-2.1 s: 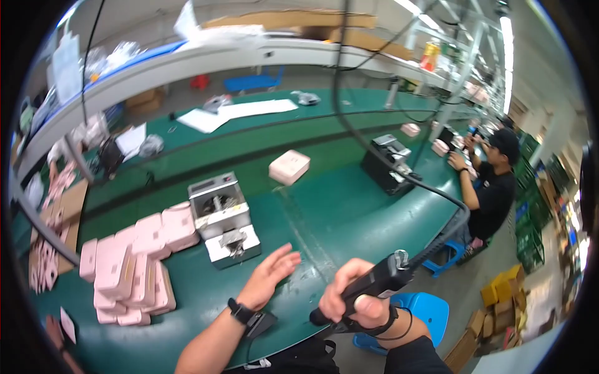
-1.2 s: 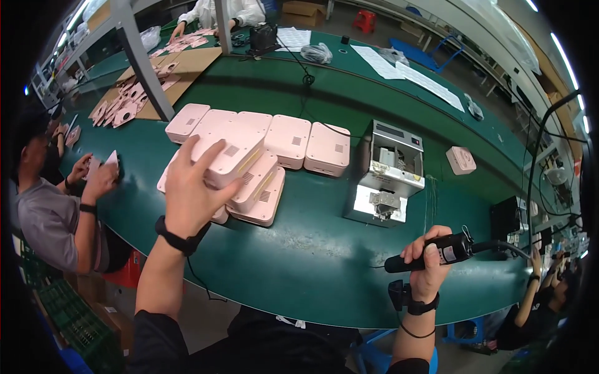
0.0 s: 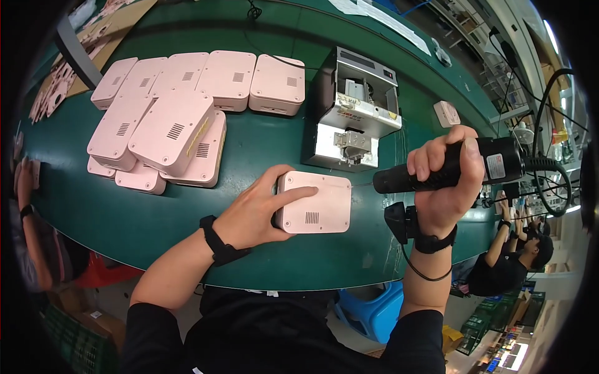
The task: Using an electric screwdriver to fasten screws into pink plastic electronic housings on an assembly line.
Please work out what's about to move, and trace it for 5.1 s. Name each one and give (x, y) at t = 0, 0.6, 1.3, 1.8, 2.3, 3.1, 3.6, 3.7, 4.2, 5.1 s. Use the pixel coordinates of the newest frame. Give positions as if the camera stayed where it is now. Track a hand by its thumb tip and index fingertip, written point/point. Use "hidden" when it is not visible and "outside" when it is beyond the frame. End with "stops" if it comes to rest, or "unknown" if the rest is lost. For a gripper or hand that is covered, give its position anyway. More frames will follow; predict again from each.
black electric screwdriver: (449, 166) (439, 171) (430, 173) (432, 164) (445, 131) (430, 164) (434, 136) (435, 153) (405, 165) (449, 160)
pink plastic housing: (318, 205) (317, 204) (315, 203) (316, 205) (335, 209) (334, 208) (333, 209) (333, 208) (333, 208) (317, 201)
right hand: (469, 142)/(448, 136) (448, 152)/(435, 145) (436, 159)/(424, 150) (435, 150)/(420, 142) (458, 105)/(439, 101) (437, 143)/(422, 139) (452, 107)/(431, 104) (458, 123)/(432, 116) (415, 142)/(394, 136) (478, 135)/(453, 129)

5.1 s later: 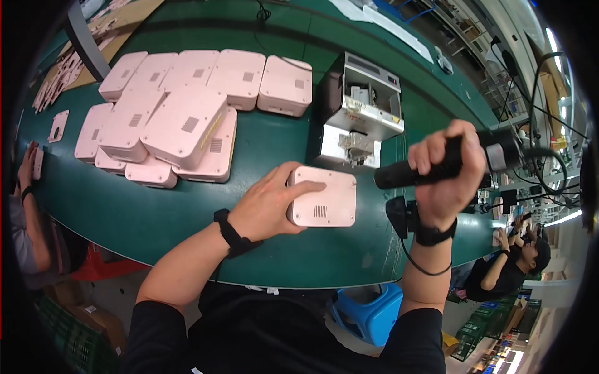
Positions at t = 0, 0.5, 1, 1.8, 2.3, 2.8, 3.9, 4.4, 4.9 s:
black electric screwdriver: (449, 160) (436, 218) (447, 189) (429, 229) (417, 231) (446, 139) (394, 243) (482, 297) (455, 304)
pink plastic housing: (322, 197) (324, 195) (323, 195) (324, 195) (324, 195) (327, 198) (325, 187) (347, 235) (437, 144)
left hand: (301, 224)/(322, 187) (302, 221)/(323, 185) (301, 222)/(322, 185) (303, 222)/(323, 185) (303, 222)/(323, 185) (305, 224)/(324, 186) (316, 222)/(337, 186) (313, 221)/(314, 204) (397, 178)/(391, 186)
right hand: (476, 137)/(453, 131) (457, 208)/(440, 196) (474, 175)/(452, 163) (462, 228)/(435, 201) (440, 235)/(420, 209) (468, 118)/(444, 110) (335, 246)/(348, 212) (473, 314)/(469, 286) (449, 308)/(447, 289)

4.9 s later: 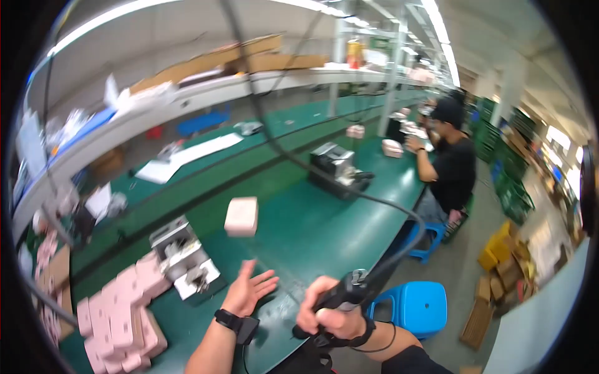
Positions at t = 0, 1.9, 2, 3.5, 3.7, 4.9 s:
black electric screwdriver: (334, 302) (205, 253) (205, 254) (182, 265) (190, 247) (182, 256)
pink plastic housing: (241, 216) (186, 223) (186, 223) hidden hidden hidden
pink plastic housing: (126, 329) (216, 318) (216, 317) (215, 318) (220, 315) (229, 307)
left hand: (242, 263)/(260, 265) (225, 342)/(209, 311) (225, 342)/(209, 311) (224, 341)/(209, 311) (228, 338)/(213, 308) (236, 331)/(223, 300)
right hand: (319, 314)/(312, 301) (193, 240)/(194, 242) (194, 241)/(195, 243) (170, 254)/(173, 256) (176, 230)/(178, 235) (170, 243)/(172, 244)

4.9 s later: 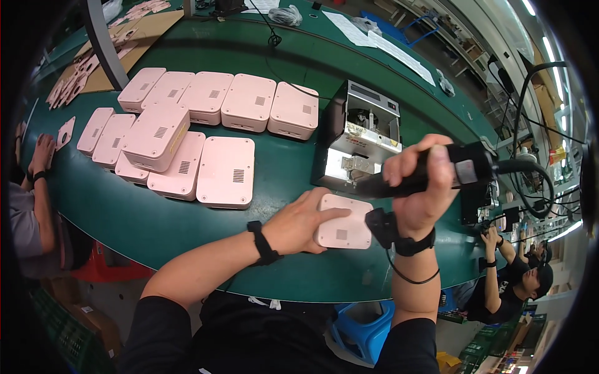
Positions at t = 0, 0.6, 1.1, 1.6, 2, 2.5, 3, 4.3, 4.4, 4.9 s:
black electric screwdriver: (427, 172) (438, 209) (424, 216) (432, 172) (406, 227) (400, 232) (429, 213) (366, 241) (391, 226) (446, 274)
pink plastic housing: (344, 223) (321, 209) (320, 210) (320, 211) (319, 210) (319, 210) (319, 211) (320, 212) (322, 210) (362, 262)
left hand: (320, 245)/(348, 212) (300, 235)/(324, 199) unknown
right hand: (433, 148)/(420, 144) (458, 189)/(438, 183) (438, 200)/(424, 195) (455, 149)/(435, 145) (431, 219)/(409, 204) (412, 229)/(397, 211) (457, 196)/(436, 184) (372, 241)/(360, 209) (431, 229)/(404, 196) (468, 263)/(456, 257)

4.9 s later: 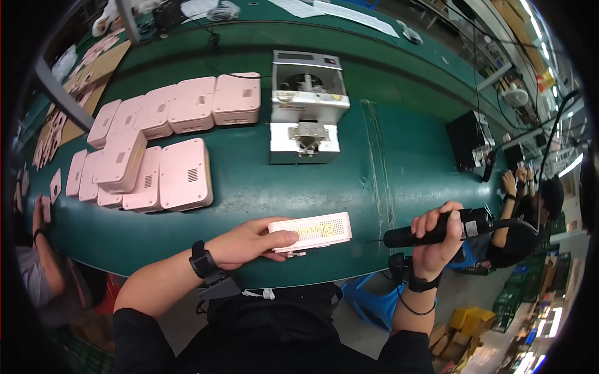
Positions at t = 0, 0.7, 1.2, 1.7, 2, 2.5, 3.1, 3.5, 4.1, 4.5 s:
black electric screwdriver: (438, 229) (434, 220) (428, 215) (419, 229) (399, 231) (469, 243) (481, 272) (458, 248) (409, 119) (376, 101)
pink plastic housing: (310, 233) (338, 207) (324, 207) (311, 206) (308, 207) (324, 217) (375, 206) (408, 85) stops
pink plastic housing: (185, 174) (185, 174) (185, 174) (185, 174) (185, 174) (185, 174) (185, 174) (185, 174) (292, 205) (282, 194)
left hand: (294, 243)/(299, 228) (300, 240)/(319, 200) unknown
right hand: (461, 210)/(447, 206) (455, 214)/(435, 200) (438, 213)/(422, 199) (453, 230)/(428, 208) (421, 234)/(401, 211) (524, 251)/(505, 225) (518, 281)/(504, 264) (487, 249)/(470, 233) (433, 89)/(404, 87) (381, 66)/(362, 72)

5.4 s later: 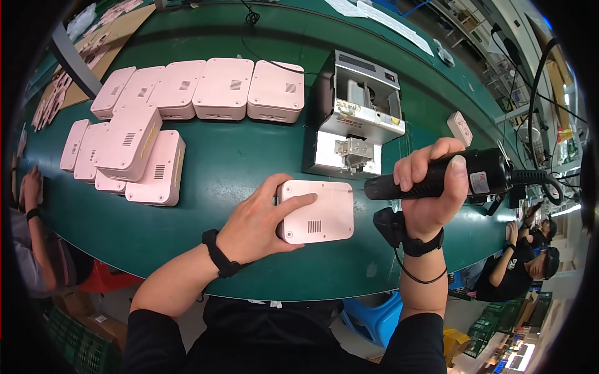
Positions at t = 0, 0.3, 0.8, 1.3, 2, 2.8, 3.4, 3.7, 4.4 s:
black electric screwdriver: (438, 178) (435, 178) (436, 173) (450, 145) (433, 160) (435, 160) (417, 158) (419, 156) (480, 147)
pink plastic housing: (315, 211) (315, 212) (317, 212) (333, 212) (332, 211) (332, 210) (332, 210) (332, 211) (332, 215)
left hand: (298, 241)/(315, 198) (299, 242)/(314, 198) (298, 242)/(315, 198) (310, 239)/(332, 199) unknown
right hand: (462, 159)/(438, 150) (454, 162)/(430, 153) (446, 162)/(422, 150) (480, 125)/(453, 116) (448, 137)/(426, 136) (471, 129)/(432, 120) (467, 135)/(415, 120) (469, 132)/(420, 120) (535, 133)/(501, 108)

